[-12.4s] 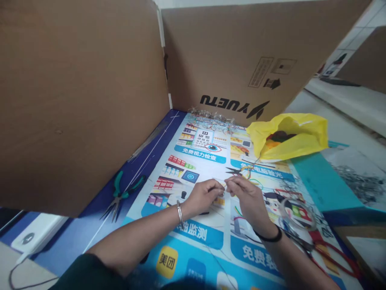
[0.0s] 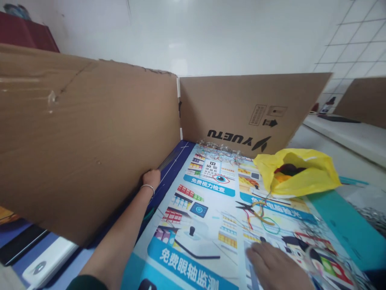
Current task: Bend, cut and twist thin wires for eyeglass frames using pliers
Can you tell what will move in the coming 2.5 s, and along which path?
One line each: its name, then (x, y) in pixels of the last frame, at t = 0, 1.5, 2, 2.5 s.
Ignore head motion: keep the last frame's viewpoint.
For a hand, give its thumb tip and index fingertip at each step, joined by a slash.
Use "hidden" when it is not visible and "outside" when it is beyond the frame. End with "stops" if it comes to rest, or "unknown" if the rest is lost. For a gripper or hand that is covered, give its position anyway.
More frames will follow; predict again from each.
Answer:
long thin metal wire: (169, 157) (163, 156) (179, 169) (205, 191)
left hand: (161, 177)/(157, 175) (152, 170)/(152, 171) unknown
right hand: (254, 257)/(243, 253) (218, 241)/(215, 247) (218, 241)/(217, 246) (217, 241)/(217, 243)

